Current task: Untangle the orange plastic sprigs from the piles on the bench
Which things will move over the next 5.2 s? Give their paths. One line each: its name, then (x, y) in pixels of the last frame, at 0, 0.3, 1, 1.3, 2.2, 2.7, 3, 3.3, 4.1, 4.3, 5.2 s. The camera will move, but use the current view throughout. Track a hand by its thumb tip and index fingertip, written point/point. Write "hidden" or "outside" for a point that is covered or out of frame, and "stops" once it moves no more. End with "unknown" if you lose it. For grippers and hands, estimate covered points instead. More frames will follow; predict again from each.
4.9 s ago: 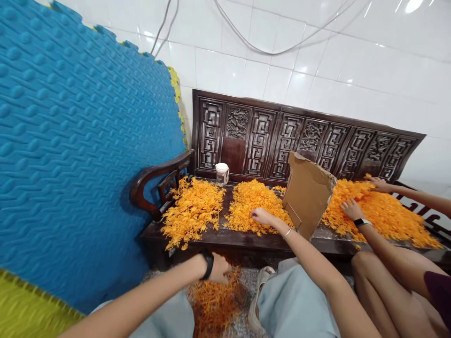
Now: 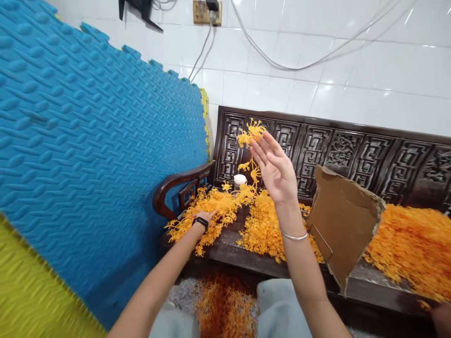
orange plastic sprig: (251, 161) (266, 188) (259, 265) (256, 261) (234, 247) (225, 246) (220, 249) (222, 248) (221, 244) (221, 246) (223, 249)
left hand: (215, 218)/(215, 211) (218, 211)/(223, 204) (271, 218)/(275, 237) (269, 237)/(262, 241) (249, 217)/(247, 219) (245, 218)/(245, 218) (240, 221)/(239, 224) (241, 220)/(240, 222) (235, 218)/(239, 216) (234, 217)/(237, 214) (237, 213)/(236, 215)
right hand: (266, 155)/(262, 133) (288, 186)/(279, 163) (278, 226)/(273, 216) (269, 239)/(267, 227) (249, 214)/(245, 212) (246, 217)/(244, 218) (241, 222)/(239, 223) (241, 219)/(239, 221) (246, 208)/(245, 209) (254, 206)/(254, 203) (237, 219)/(238, 220)

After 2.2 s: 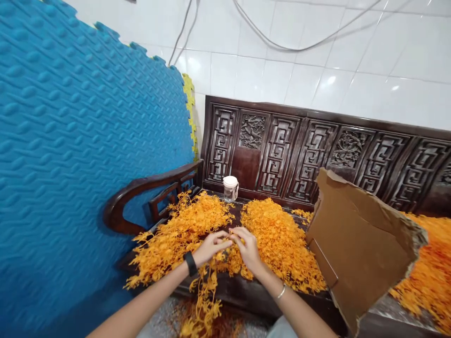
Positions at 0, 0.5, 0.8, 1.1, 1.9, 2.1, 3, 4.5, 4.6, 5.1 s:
orange plastic sprig: (207, 286) (197, 280) (192, 283) (195, 280) (192, 277) (194, 277) (195, 283) (197, 289) (195, 286) (198, 286)
left hand: (232, 239)/(231, 239) (228, 238)/(229, 237) (222, 241)/(221, 244) (223, 239)/(223, 241) (215, 238)/(221, 234) (215, 235)/(220, 230) (219, 230)/(218, 232) (216, 250)/(209, 260) (221, 244)/(217, 254) (222, 234)/(220, 241)
right hand: (232, 234)/(227, 230) (229, 236)/(228, 237) (223, 242)/(221, 243) (224, 239)/(222, 240) (229, 225)/(229, 225) (241, 220)/(242, 216) (218, 240)/(220, 240) (229, 248)/(228, 250) (234, 238)/(234, 238) (240, 227)/(241, 222)

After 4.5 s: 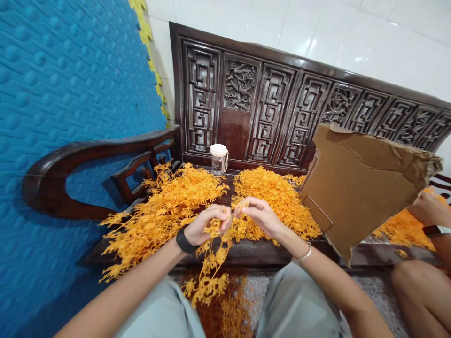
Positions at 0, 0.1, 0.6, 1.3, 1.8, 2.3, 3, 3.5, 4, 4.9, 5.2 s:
orange plastic sprig: (213, 260) (208, 258) (209, 257) (209, 265) (214, 245) (211, 258) (228, 260) (225, 253) stops
left hand: (227, 214)/(221, 227) (229, 208)/(227, 220) (227, 200)/(225, 208) (237, 218)/(230, 226) (215, 206)/(218, 225) (235, 220)/(234, 237) (241, 211)/(236, 217) (235, 204)/(232, 211) (238, 208)/(234, 212) (238, 223)/(235, 232) (233, 225)/(223, 231)
right hand: (243, 210)/(241, 213) (244, 201)/(243, 201) (242, 193)/(242, 189) (238, 211)/(234, 220) (234, 242)/(227, 228) (234, 234)/(228, 226) (240, 214)/(241, 216) (240, 208)/(239, 211) (238, 214)/(238, 216) (237, 233)/(243, 238) (240, 237)/(245, 241)

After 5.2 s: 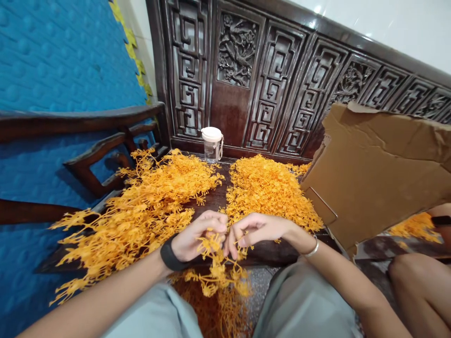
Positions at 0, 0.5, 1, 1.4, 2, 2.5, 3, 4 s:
orange plastic sprig: (218, 263) (210, 270) (208, 272) (204, 275) (200, 270) (197, 267) (197, 267) (202, 263)
clear water bottle with white lid: (212, 144) (212, 144) (212, 144) (212, 144) (205, 147) (209, 146) (242, 205) (254, 233)
left hand: (230, 229)/(217, 236) (223, 203)/(228, 215) (235, 216)/(232, 216) (234, 234)/(225, 236) (231, 255)/(228, 258) (224, 235)/(219, 236) (226, 222)/(224, 225) (227, 214)/(224, 219)
right hand: (239, 245)/(245, 250) (244, 195)/(243, 192) (251, 189)/(252, 181) (214, 151)/(218, 134) (196, 141)/(204, 130) (209, 151)/(203, 136) (246, 205)/(243, 153) (261, 247)/(237, 224)

